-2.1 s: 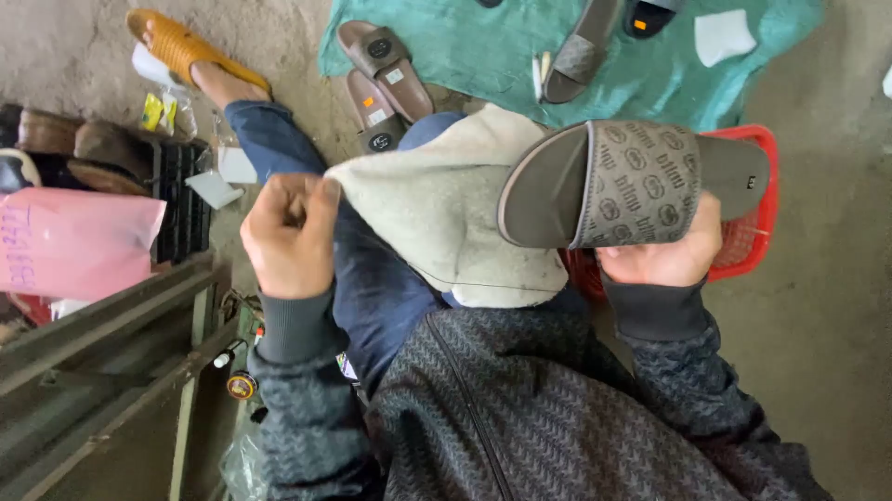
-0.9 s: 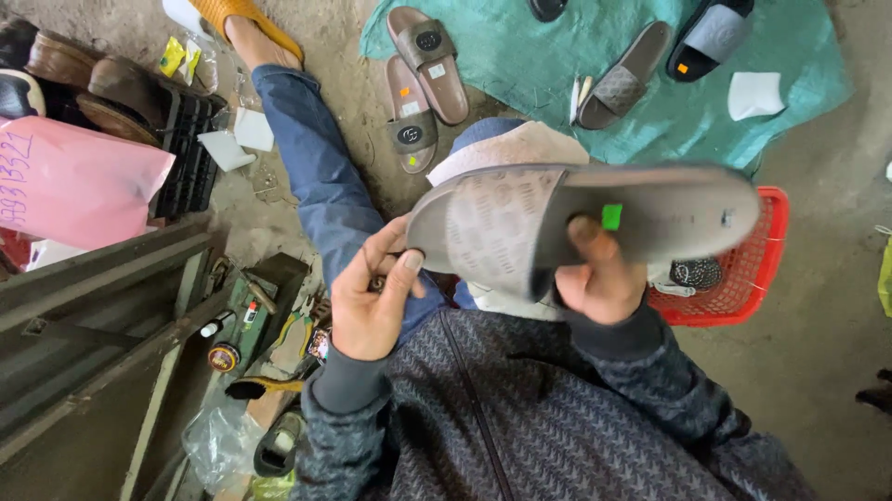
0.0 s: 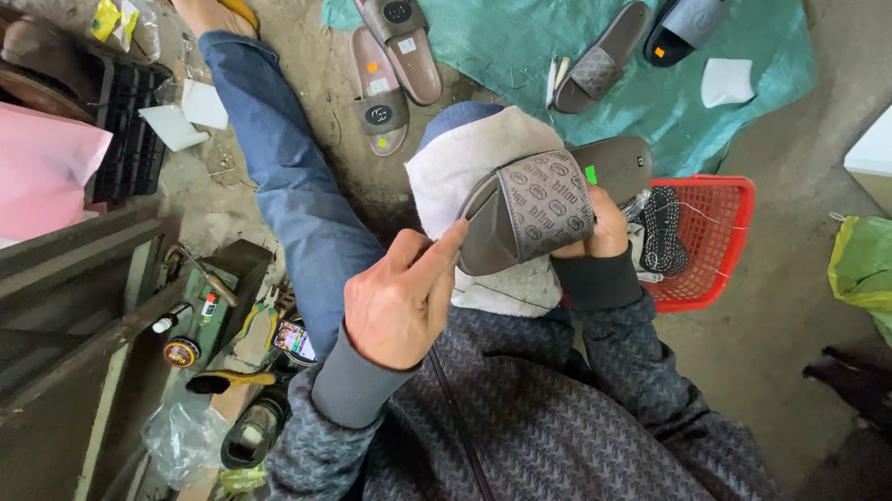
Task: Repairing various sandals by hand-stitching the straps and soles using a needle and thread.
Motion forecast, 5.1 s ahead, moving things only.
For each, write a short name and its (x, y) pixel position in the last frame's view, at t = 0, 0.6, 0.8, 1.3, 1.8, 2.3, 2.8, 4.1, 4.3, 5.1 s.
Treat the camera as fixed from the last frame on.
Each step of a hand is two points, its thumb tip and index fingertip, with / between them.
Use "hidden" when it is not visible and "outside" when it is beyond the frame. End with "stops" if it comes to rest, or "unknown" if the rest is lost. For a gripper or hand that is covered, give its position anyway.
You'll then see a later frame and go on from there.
grey-brown slide sandal with lettered strap: (555, 202) (556, 202) (565, 205) (496, 347) (507, 326) (539, 279) (539, 271) (538, 272) (539, 274) (536, 282)
wooden-handled stitching awl: (453, 234) (464, 219) (461, 215) (394, 289) (405, 260) (439, 222) (446, 216) hidden hidden hidden
left hand: (444, 258)/(462, 231) (447, 252)/(471, 218) (443, 251)/(470, 217) (379, 298)/(406, 270) (395, 270)/(420, 245) (432, 230)/(459, 206) (438, 223)/(461, 201) (435, 207)/(474, 192) (442, 214)/(469, 198) (445, 221)/(470, 197)
right hand: (584, 180)/(554, 166) (589, 188)/(559, 173) (585, 196)/(564, 191) (520, 363)/(479, 320) (491, 313)/(490, 292) (541, 284)/(527, 257) (547, 277)/(529, 247) (535, 278)/(529, 248) (534, 281)/(528, 249) (535, 283)/(527, 256)

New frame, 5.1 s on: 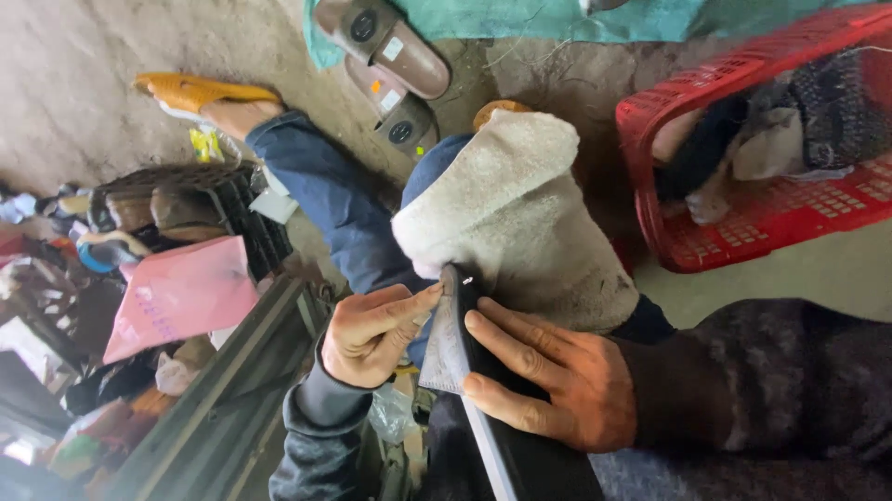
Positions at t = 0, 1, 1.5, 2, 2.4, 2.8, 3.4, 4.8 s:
grey-brown slide sandal with lettered strap: (491, 406) outside (437, 422) (465, 303) (425, 436) (449, 394) (440, 395) outside
wooden-handled stitching awl: hidden outside (370, 355) (366, 334) (352, 356) stops
left hand: (419, 318)/(433, 288) outside/(417, 473) (378, 353)/(378, 331) (370, 326)/(373, 307) (423, 392)/(393, 361) (440, 357)/(406, 323) (400, 369)/(386, 320) (330, 445)/(324, 409)
right hand: (499, 397)/(471, 384) (514, 496)/outside (454, 397)/(417, 387) (561, 259)/(558, 241) (582, 246)/(583, 248) (628, 277)/(640, 275) (618, 278)/(591, 263) (547, 215)/(518, 150)

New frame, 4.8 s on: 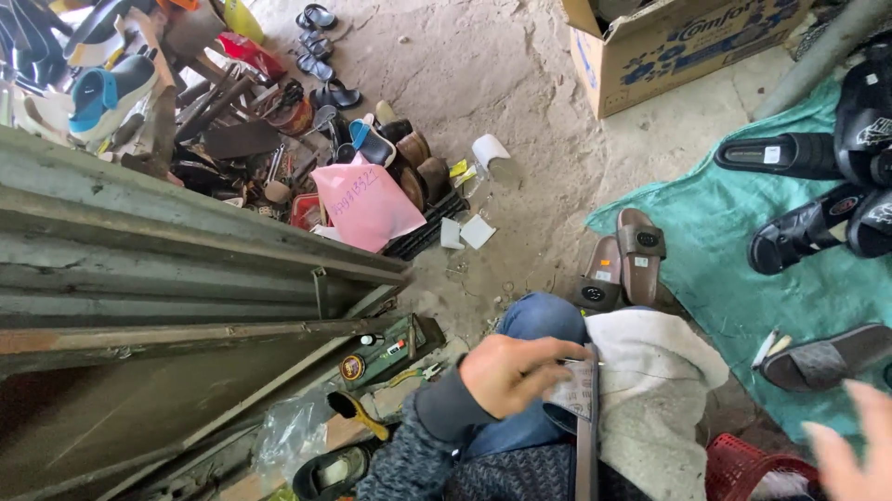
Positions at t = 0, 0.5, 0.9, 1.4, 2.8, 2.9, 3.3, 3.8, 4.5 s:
wooden-handled stitching awl: (539, 359) (539, 359) (539, 359) (539, 359) (539, 359) (539, 359) (539, 359) (564, 361) (566, 381)
dark sewing thread: hidden (612, 415) (616, 407) (621, 394) (615, 404) (609, 406) (607, 386) (605, 366) (607, 390)
left hand: (569, 381)/(589, 360) (566, 413)/(586, 395) (599, 413)/(590, 409) (591, 404)/(576, 398) (599, 421)/(618, 391) (589, 412)/(607, 396) (580, 386)/(591, 387) (559, 366)/(567, 360) (570, 390)/(566, 388)
right hand: (774, 423)/(803, 376) (641, 428)/(622, 415) (614, 441)/(627, 381) (622, 432)/(637, 383) (618, 424)/(604, 403) (619, 424)/(606, 406) (630, 445)/(608, 442) (623, 385)/(610, 367) (613, 410)/(604, 393)

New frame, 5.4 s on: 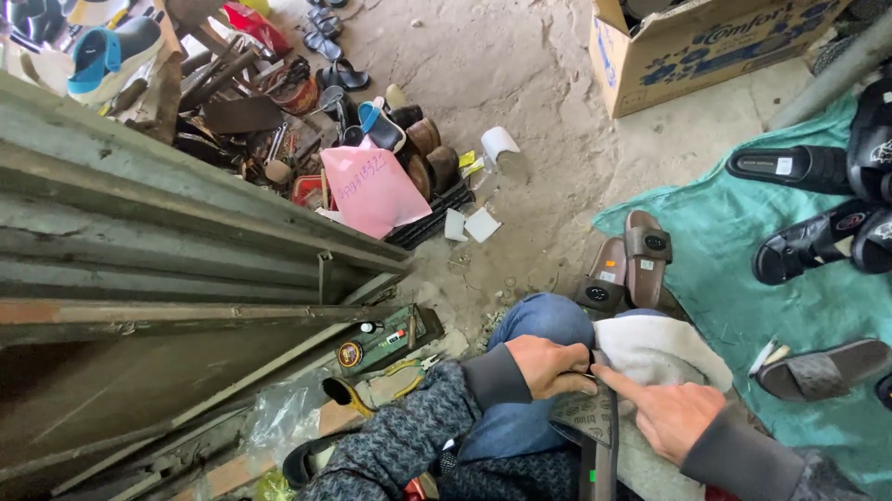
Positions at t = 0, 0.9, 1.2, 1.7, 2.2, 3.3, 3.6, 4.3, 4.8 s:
wooden-handled stitching awl: (583, 362) (530, 349) (512, 345) (447, 320) (396, 300) (442, 385) (416, 378) (432, 366) (441, 374)
dark sewing thread: hidden hidden (662, 392) (621, 371) (528, 365) (641, 414) (642, 402) (621, 391) (612, 385)
left hand: (586, 391)/(587, 366) (497, 362)/(481, 362) (537, 348)/(545, 344) (546, 339)/(553, 350) (430, 299)/(433, 305) (475, 393)/(476, 390) (447, 371)/(445, 372) (450, 359)/(457, 377) (440, 334)/(438, 353)
right hand: (640, 415)/(597, 367) (671, 414)/(656, 377) outside (573, 422)/(621, 345) (577, 426)/(618, 370) outside (819, 487)/(831, 485) (689, 462)/(677, 495) (674, 400)/(660, 415)

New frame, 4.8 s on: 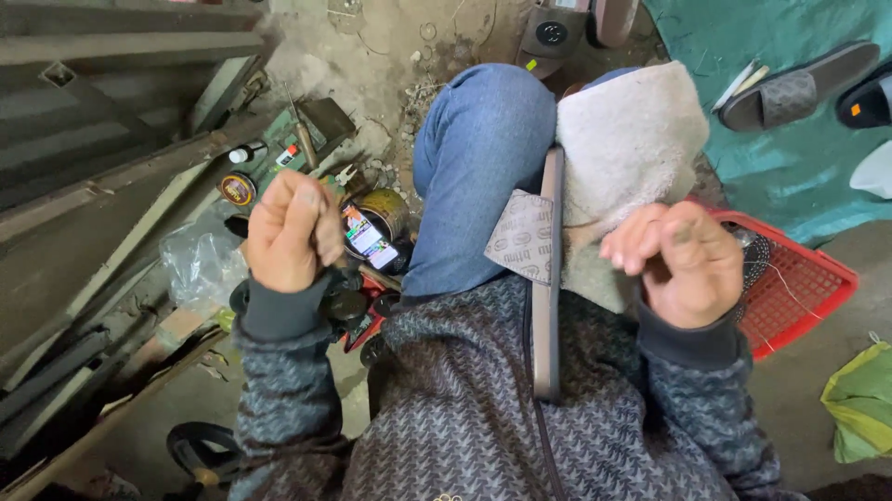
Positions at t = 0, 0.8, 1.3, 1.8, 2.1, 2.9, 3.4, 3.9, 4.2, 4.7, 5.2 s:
grey-brown slide sandal with lettered strap: (544, 271) (546, 273) (691, 291) (725, 274) (750, 271) (738, 269) (722, 273) (630, 285) (572, 321) (574, 305) (571, 304)
wooden-handled stitching awl: (330, 275) (357, 268) (454, 203) (528, 207) (559, 188) (577, 175) (569, 188) (536, 201) (484, 206) (522, 189) (543, 187)
dark sewing thread: (585, 230) (589, 232) (573, 211) (554, 188) (582, 176) hidden hidden hidden hidden hidden hidden
left hand: (317, 191)/(325, 221) (387, 235)/(397, 247) (463, 221)/(462, 179) (508, 236)/(523, 200) (544, 212)/(563, 182) (563, 192)/(590, 165) (571, 203)/(594, 169) (537, 208)/(552, 179) (483, 212)/(495, 191) (515, 187)/(546, 176) (539, 184)/(565, 173)
right hand: (670, 237)/(645, 254) (567, 303)/(539, 289) (658, 335)/(770, 240) (730, 308)/(814, 220) (776, 283)/(829, 217) (782, 273)/(839, 212) (777, 284)/(831, 216) (670, 306)/(736, 232) (646, 302)/(641, 254) (648, 276)/(652, 242) (656, 286)/(649, 248)

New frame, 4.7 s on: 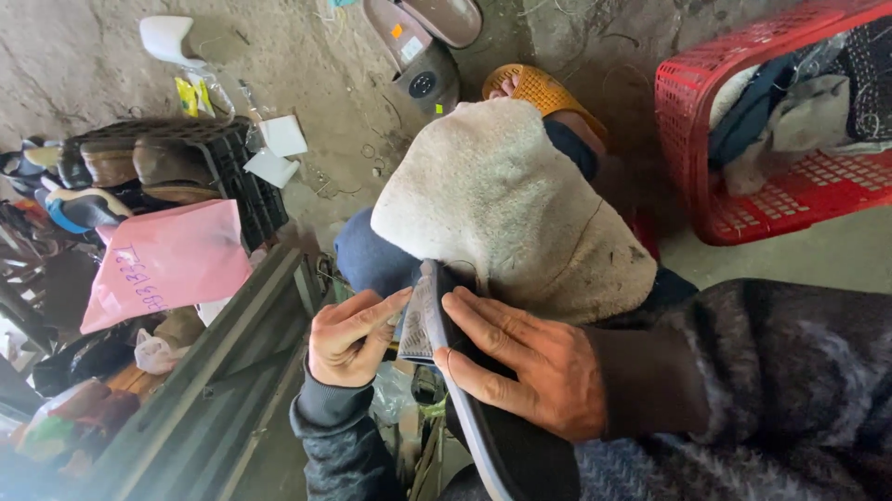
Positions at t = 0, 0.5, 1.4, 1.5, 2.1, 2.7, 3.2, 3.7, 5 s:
grey-brown slide sandal with lettered strap: (481, 390) (487, 385) (488, 360) (488, 360) (488, 360) (486, 345) (500, 316) (487, 336) (478, 357)
wooden-handled stitching awl: (393, 317) (402, 308) (419, 333) (424, 327) (442, 288) (438, 284) (432, 297) (381, 325) (376, 319)
dark sewing thread: hidden hidden hidden hidden (481, 250) hidden hidden hidden (403, 295)
left hand: (391, 316)/(405, 292) (402, 305)/(416, 279) (410, 350)/(423, 327) (411, 347)/(424, 324) (441, 308)/(443, 284) (447, 310)/(445, 280) (442, 311)/(429, 304) (415, 313)/(385, 333) (396, 323)/(377, 332)
right hand: (471, 370)/(439, 353) (492, 368)/(453, 348) (481, 288)/(477, 272) (460, 305)/(464, 301) (498, 259)/(482, 239) (529, 251)/(459, 242) (543, 213)/(464, 247) (502, 256)/(452, 276) (407, 300)/(406, 291)

